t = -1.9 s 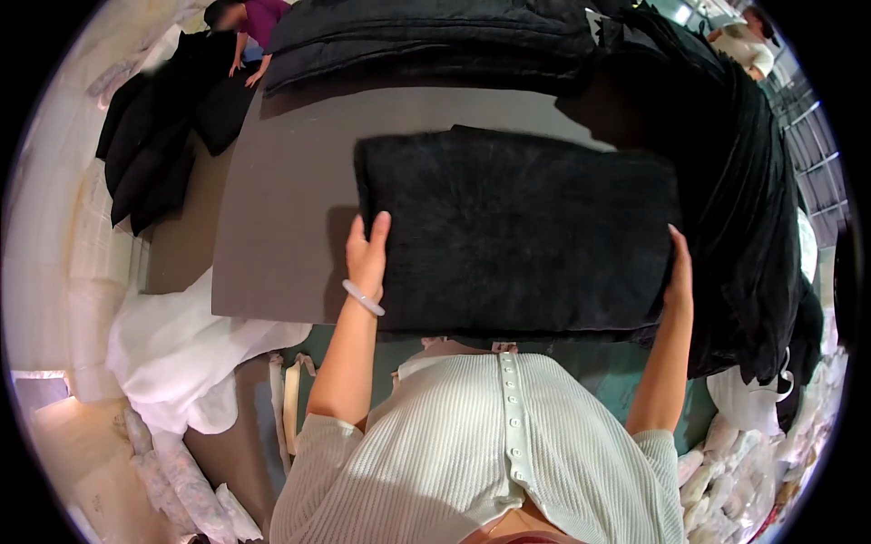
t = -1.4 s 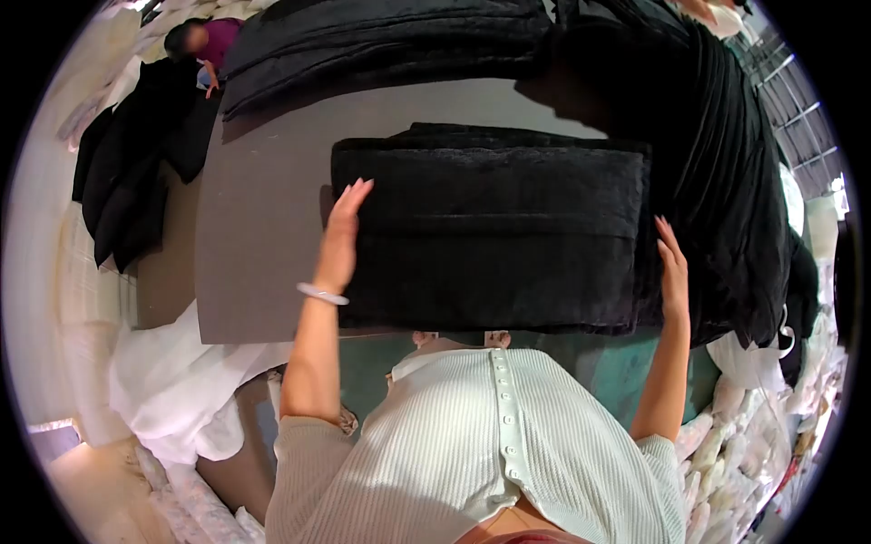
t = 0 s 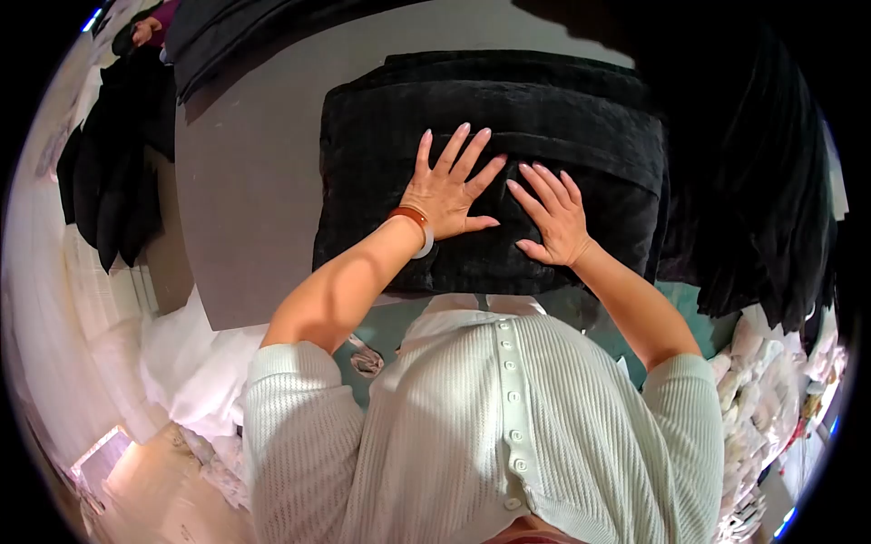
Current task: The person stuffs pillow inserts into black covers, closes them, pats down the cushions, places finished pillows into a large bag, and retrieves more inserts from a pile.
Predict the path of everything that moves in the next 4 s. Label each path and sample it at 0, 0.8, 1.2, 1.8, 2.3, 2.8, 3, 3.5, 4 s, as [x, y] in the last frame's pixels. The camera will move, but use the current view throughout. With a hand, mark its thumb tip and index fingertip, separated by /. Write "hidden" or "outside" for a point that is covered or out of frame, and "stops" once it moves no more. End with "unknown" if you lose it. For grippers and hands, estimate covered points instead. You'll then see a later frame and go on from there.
black plush cushion: [490, 188] [583, 268] [547, 213] [541, 245] [692, 406] [717, 432] [765, 445] [773, 408] [806, 395]
left hand: [492, 227]/[503, 163] [433, 216]/[405, 147] [356, 185]/[329, 157] [374, 231]/[356, 204] [653, 370]/[648, 319] [736, 413]/[741, 398] [747, 424]/[755, 419] [767, 408]/[769, 407] [806, 376]/[808, 381]
right hand: [515, 245]/[512, 185] [575, 270]/[594, 216] [605, 231]/[633, 192] [660, 275]/[655, 260] [674, 439]/[673, 416] [650, 468]/[646, 459] [697, 452]/[692, 437] [743, 434]/[746, 425] [794, 417]/[791, 412]

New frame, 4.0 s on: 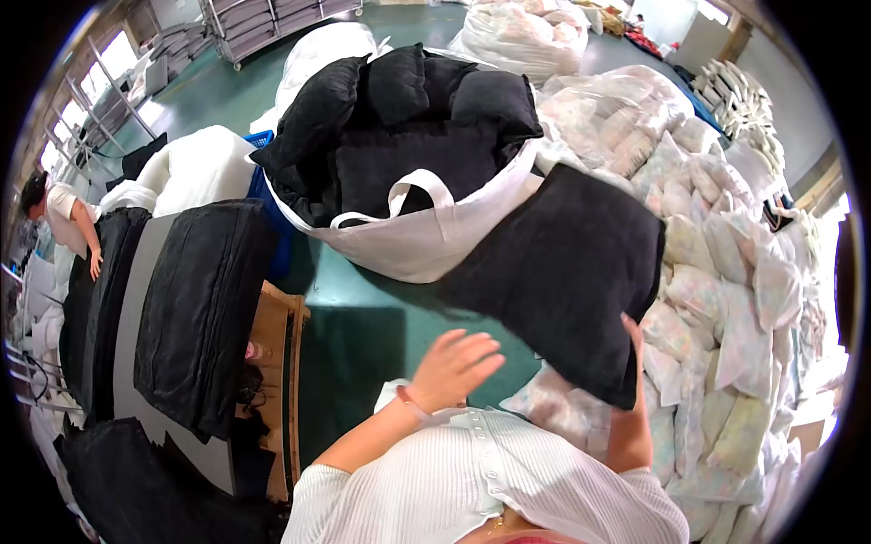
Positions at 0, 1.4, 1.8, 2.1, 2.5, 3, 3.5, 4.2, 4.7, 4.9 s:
black plush cushion: [572, 279] [458, 67] [438, 82] [418, 109] hidden hidden hidden hidden hidden hidden
white pillow insert with multicolored filling: [620, 403] [620, 403] [620, 403] [620, 403] [620, 403] [620, 403] [620, 403] [635, 407] [658, 427] [653, 423]
left hand: [481, 372]/[497, 363] [413, 224]/[406, 219] [422, 327]/[414, 327] [463, 482]/[457, 486] [462, 535]/[460, 537] [530, 476]/[531, 471] [573, 476]/[585, 462] [623, 425]/[622, 413] [677, 473]/[686, 466] [667, 463]/[670, 454]
right hand: [623, 317]/[613, 300] [450, 72]/[449, 57] [437, 90]/[441, 77] [383, 157]/[390, 141] [281, 392]/[265, 386] outside outside outside outside outside

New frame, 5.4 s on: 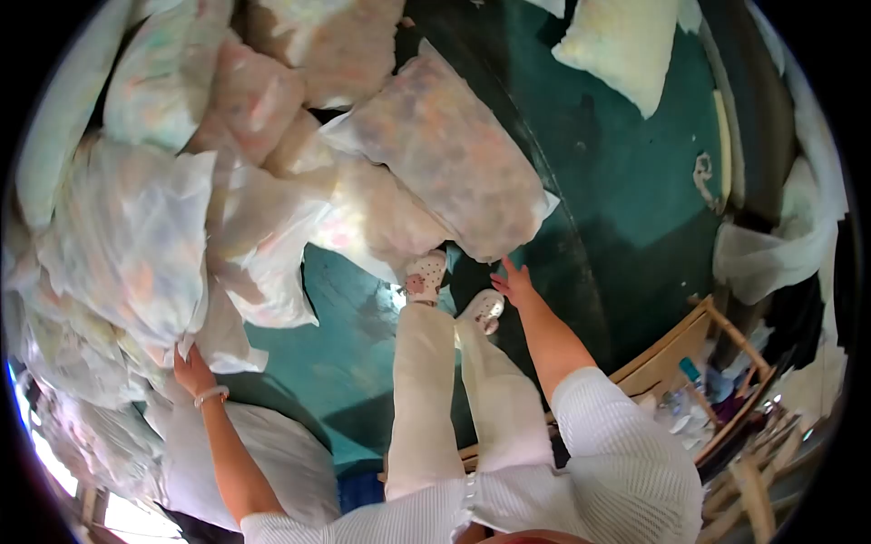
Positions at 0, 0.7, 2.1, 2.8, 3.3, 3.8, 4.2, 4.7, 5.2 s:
white pillow insert with multicolored filling: [446, 156] [617, 334] [701, 511] [711, 506] [719, 500] [719, 502] [703, 504] [693, 504] [695, 502]
white pillow insert with multicolored filling: [129, 238] [732, 123] [790, 397] [801, 388] hidden [782, 419] [779, 427] [780, 435] [771, 429]
white pillow insert with multicolored filling: hidden [532, 481] [746, 437] [755, 431] stops
left hand: [189, 340]/[180, 333] outside [775, 419]/[776, 417] [814, 403]/[814, 398] unknown
right hand: [505, 255]/[518, 260] [696, 389]/[683, 388] [705, 534]/[707, 530] [714, 530]/[715, 527] [721, 525]/[724, 521] [715, 526]/[718, 521] [698, 525]/[695, 520] [683, 524]/[681, 521] [683, 524]/[681, 521]

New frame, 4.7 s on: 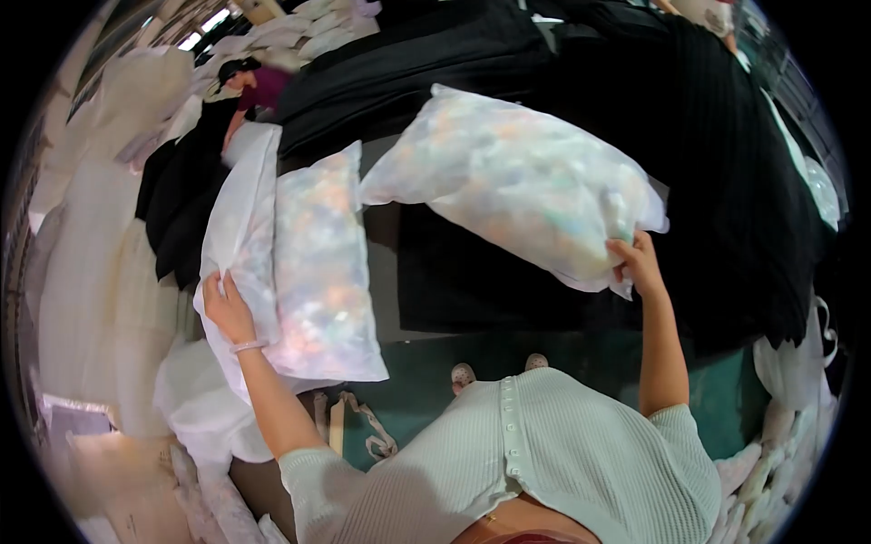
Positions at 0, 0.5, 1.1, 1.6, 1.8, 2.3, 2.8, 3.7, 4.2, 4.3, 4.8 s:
white pillow insert with multicolored filling: [524, 184] [515, 184] [509, 184] [533, 195] [563, 229] [590, 234] [592, 212] [508, 266] [488, 250] [482, 242] [504, 233]
white pillow insert with multicolored filling: [242, 252] [280, 261] [249, 254] [268, 259] [263, 259] [264, 250] stops
left hand: [233, 279]/[226, 276] [310, 321]/[294, 321] [211, 275]/[196, 266] [238, 276]/[217, 271] [259, 251]/[229, 238] [538, 218]/[539, 178] [549, 177]/[546, 148] [342, 256]/[343, 263] [457, 234]/[441, 204] [450, 208]/[433, 184] [469, 222]/[455, 190]
right hand: [611, 241]/[609, 245] [612, 242]/[609, 248] [613, 239]/[610, 245] [644, 220]/[639, 208] [684, 260]/[674, 220] [576, 268]/[587, 223] [571, 212]/[583, 177] [531, 187]/[529, 155] [497, 265]/[499, 219] [486, 236]/[489, 194] [493, 246]/[503, 206]

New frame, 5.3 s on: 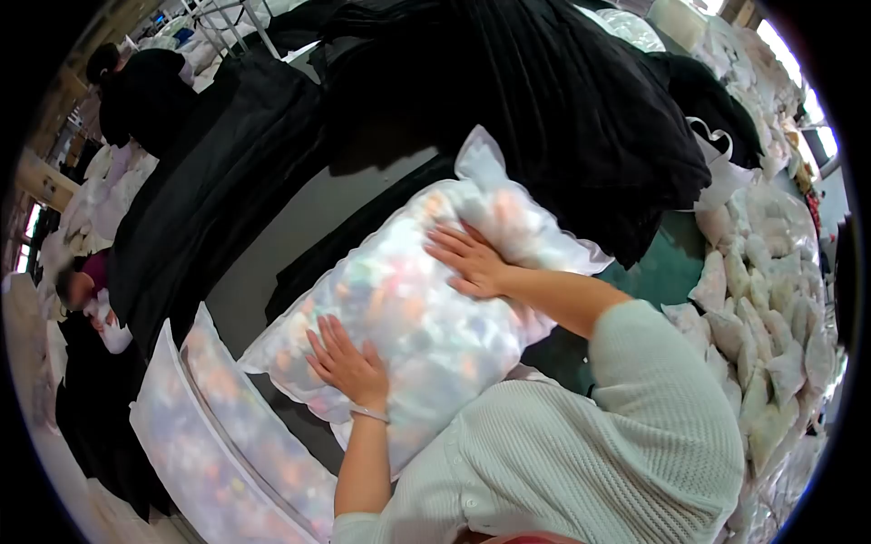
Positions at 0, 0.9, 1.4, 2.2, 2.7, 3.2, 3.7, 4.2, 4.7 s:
white pillow insert with multicolored filling: [422, 306] [467, 281] [464, 292] [443, 296] [451, 310] [448, 317] [465, 302] [441, 308] [490, 290]
left hand: [361, 337]/[328, 315] [490, 227]/[453, 203] [495, 268]/[484, 248] [491, 281]/[470, 250] [477, 281]/[474, 261] [465, 299]/[450, 303] [484, 262]/[478, 239] [487, 271]/[486, 265] [500, 247]/[501, 227]
right hand: [444, 279]/[422, 244] [517, 191]/[501, 210] [516, 255]/[503, 243] [516, 225]/[498, 233] [499, 272]/[472, 237] [472, 287]/[452, 247] [520, 226]/[497, 210] [494, 228]/[492, 219] [578, 236]/[551, 262]

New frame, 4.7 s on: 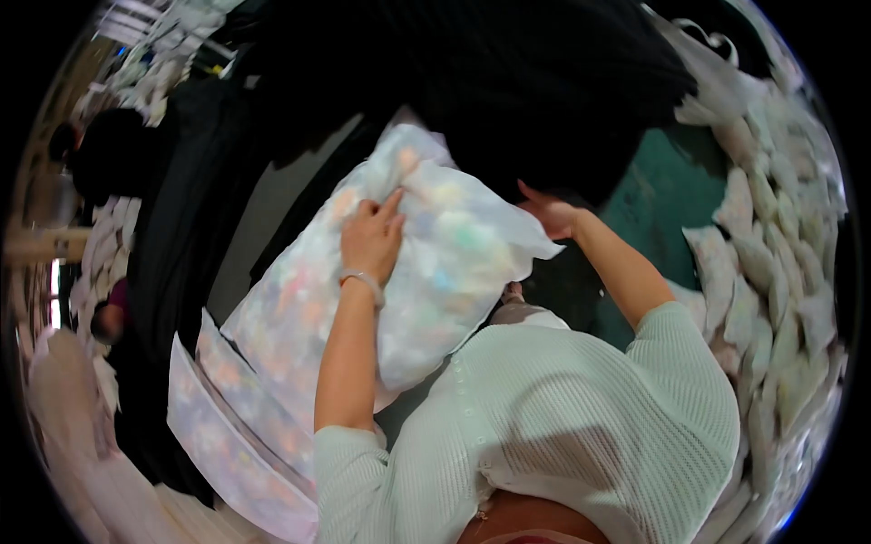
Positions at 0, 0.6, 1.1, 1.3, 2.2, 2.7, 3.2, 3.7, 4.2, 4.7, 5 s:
white pillow insert with multicolored filling: [381, 272] [374, 274] [389, 272] [408, 275] [400, 271] [388, 265] [396, 270] [387, 278] [391, 281] [394, 279] [403, 286]
left hand: [399, 218]/[399, 195] [462, 266]/[444, 245] [453, 249]/[439, 212] [476, 264]/[476, 239] [447, 259]/[441, 231] [420, 249]/[430, 260] [451, 253]/[432, 250] [447, 264]/[456, 253] [470, 265]/[462, 251] [428, 249]/[439, 252] [432, 248]/[419, 228]
right hand: [515, 179]/[486, 214] [471, 241]/[455, 234] [549, 228]/[540, 226] [504, 259]/[490, 250] [500, 244]/[471, 244] [429, 255]/[415, 249] [487, 234]/[465, 231] [474, 225]/[443, 234] [488, 227]/[461, 225] [502, 225]/[487, 223] [510, 229]/[495, 236]

